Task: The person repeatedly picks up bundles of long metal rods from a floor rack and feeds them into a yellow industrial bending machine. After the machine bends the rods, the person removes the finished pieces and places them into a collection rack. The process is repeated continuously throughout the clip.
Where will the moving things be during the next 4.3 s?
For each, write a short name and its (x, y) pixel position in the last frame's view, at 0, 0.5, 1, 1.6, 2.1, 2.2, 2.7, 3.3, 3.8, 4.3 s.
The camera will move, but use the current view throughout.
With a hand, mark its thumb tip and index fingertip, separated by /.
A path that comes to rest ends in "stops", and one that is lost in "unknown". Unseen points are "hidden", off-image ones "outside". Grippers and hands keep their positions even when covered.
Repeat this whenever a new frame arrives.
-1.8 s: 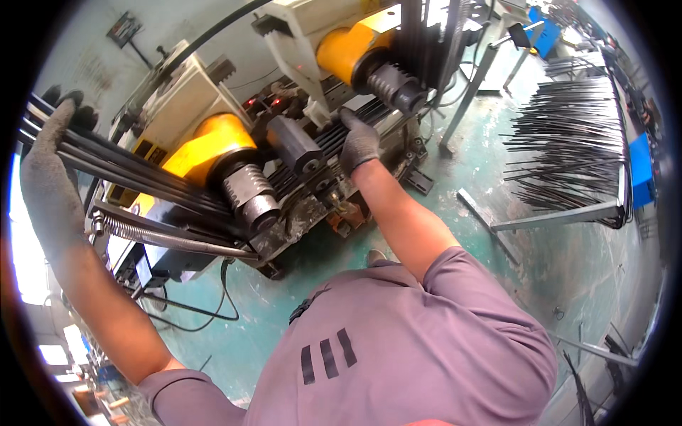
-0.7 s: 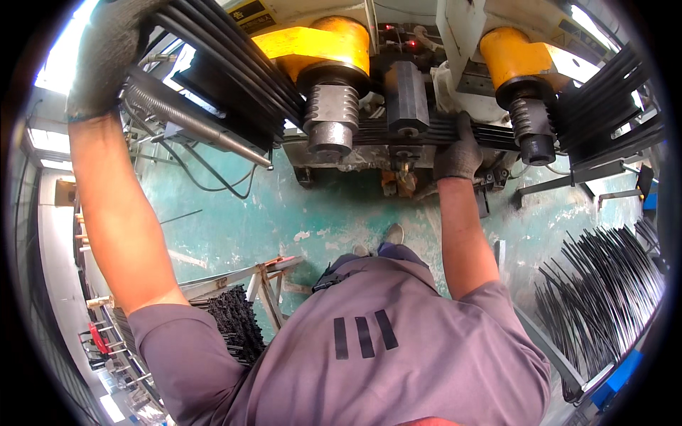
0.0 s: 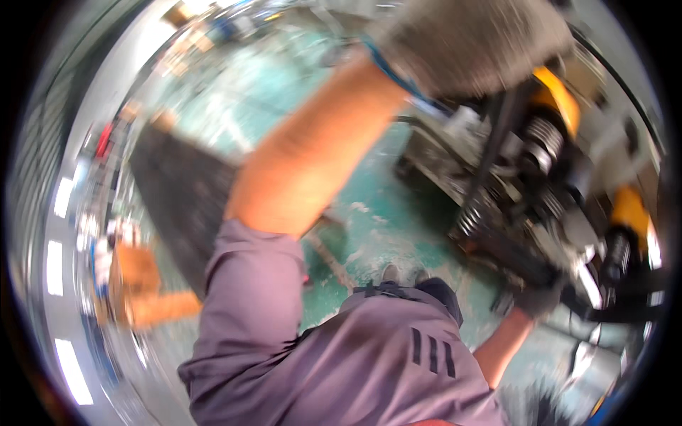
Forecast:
bundle of dark metal rods: (511, 253) (443, 290) (298, 368) outside outside outside hidden hidden hidden hidden
bundle of dark metal rods: hidden hidden hidden hidden hidden hidden hidden (185, 232) (174, 233) (202, 258)
left hand: (541, 46)/(537, 38) (233, 355)/(222, 352) outside outside outside outside (256, 406)/(259, 402) (225, 334)/(226, 329) (217, 314)/(221, 309) (221, 250)/(232, 252)
right hand: (567, 272)/(557, 256) (501, 179)/(505, 172) (294, 226)/(291, 216) unknown

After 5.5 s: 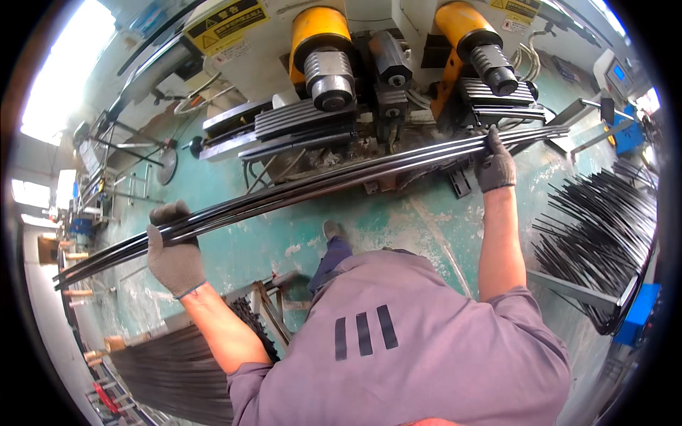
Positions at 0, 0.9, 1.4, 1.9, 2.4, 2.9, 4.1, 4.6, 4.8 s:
bundle of dark metal rods: (357, 173) (388, 121) (405, 115) (404, 118) (414, 132) (425, 131) (181, 111) (177, 97) (181, 85)
left hand: (155, 225)/(166, 211) (206, 152)/(217, 145) (190, 158)/(199, 152) (211, 157)/(214, 145) (205, 156)/(213, 148) (215, 147)/(227, 141) (134, 204)/(143, 195) (127, 200)/(136, 193) (127, 206)/(136, 197)
right hand: (493, 132)/(484, 132) (437, 88)/(435, 89) (449, 89)/(454, 91) (448, 88)/(446, 90) (461, 92)/(454, 94) (461, 95)/(456, 92) (458, 184)/(463, 177) (451, 229)/(447, 224) (424, 203)/(419, 213)

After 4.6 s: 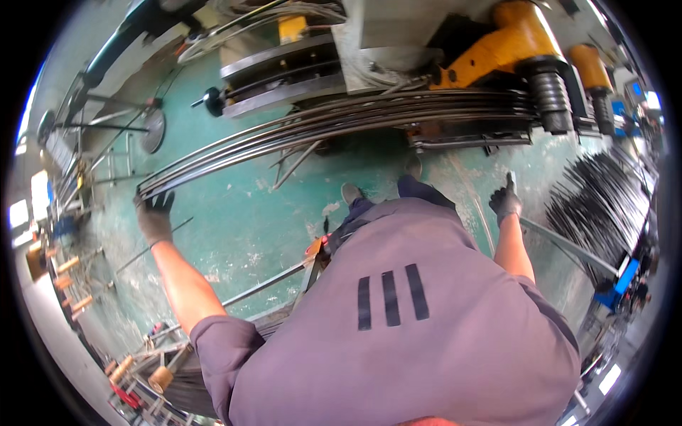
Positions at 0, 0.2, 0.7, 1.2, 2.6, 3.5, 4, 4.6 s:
bundle of dark metal rods: (554, 112) (581, 113) (555, 109) (555, 109) (582, 117) (575, 113) stops
left hand: (132, 196)/(142, 182) (133, 205)/(141, 187) (286, 177)/(287, 175) (297, 161)/(308, 150) unknown
right hand: (510, 199)/(506, 193) (498, 177)/(490, 183) (487, 163)/(485, 171) (501, 158)/(498, 162) (559, 80)/(554, 75) (550, 78)/(543, 77) (560, 83)/(554, 82) (558, 83)/(552, 77)

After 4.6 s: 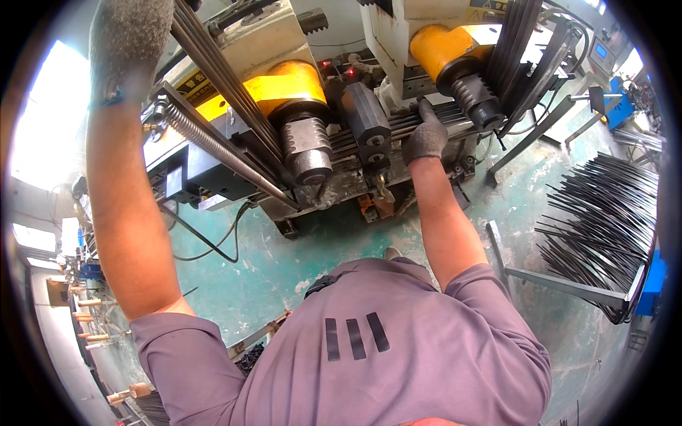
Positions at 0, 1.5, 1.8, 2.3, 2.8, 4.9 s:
bundle of dark metal rods: (373, 135) (372, 143) (361, 153) (380, 281) outside hidden
left hand: outside (183, 29)/(174, 20) (175, 54)/(174, 55) (207, 421)/(199, 419) outside outside
right hand: (425, 101)/(418, 99) (415, 119)/(406, 118) (413, 119)/(404, 117) (416, 154)/(414, 140) (256, 321)/(255, 325) outside/(274, 420)

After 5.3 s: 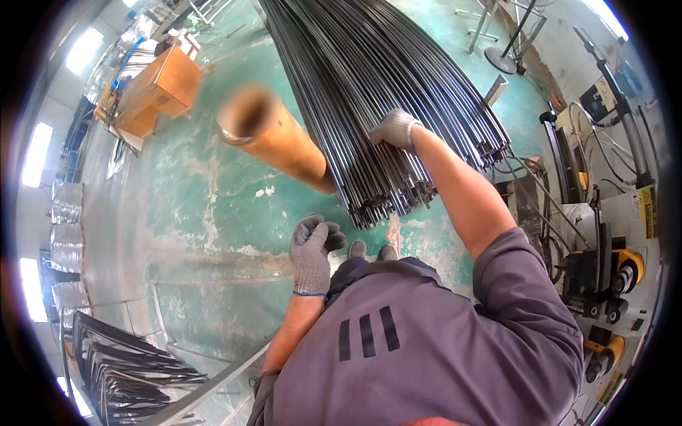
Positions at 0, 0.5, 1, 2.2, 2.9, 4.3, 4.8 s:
bundle of dark metal rods: (354, 75) (364, 72) (388, 109) (568, 283) (591, 297) (583, 311) (581, 316)
left hand: (322, 227)/(322, 220) (341, 206)/(343, 201) (387, 141)/(398, 151) (594, 208)/(595, 209) (585, 133)/(588, 149) (578, 147)/(577, 154) (587, 178)/(583, 182)
right hand: (373, 140)/(379, 142) (382, 126)/(384, 138) (470, 309)/(481, 304) (545, 358)/(547, 354) (581, 346)/(576, 343) (584, 348)/(580, 345) (576, 340)/(577, 338)

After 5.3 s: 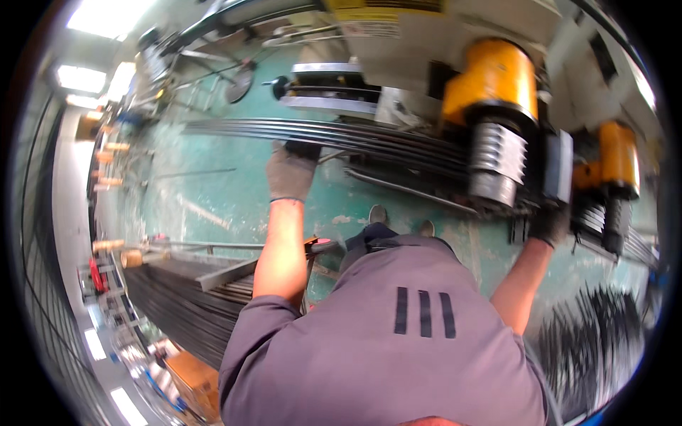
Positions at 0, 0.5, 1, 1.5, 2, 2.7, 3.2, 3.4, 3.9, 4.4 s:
bundle of dark metal rods: (538, 192) (513, 188) (526, 194) (513, 176) (549, 191) (549, 191) (549, 191) (549, 191) (546, 191) (566, 214)
left hand: (274, 141)/(299, 126) (208, 138)/(221, 128) (187, 125)/(196, 120) (195, 126)/(204, 119) (187, 143)/(201, 135) (310, 167)/(326, 168) (299, 156)/(317, 154) (277, 146)/(297, 143) (236, 97)/(264, 78) outside
right hand: (571, 193)/(562, 182) (563, 220)/(573, 215) (495, 283)/(505, 275) (495, 279)/(502, 270) (504, 251)/(497, 256) (499, 233)/(496, 239) (511, 245)/(508, 243) (541, 223)/(541, 214) (584, 178)/(577, 170) (576, 168)/(572, 159)

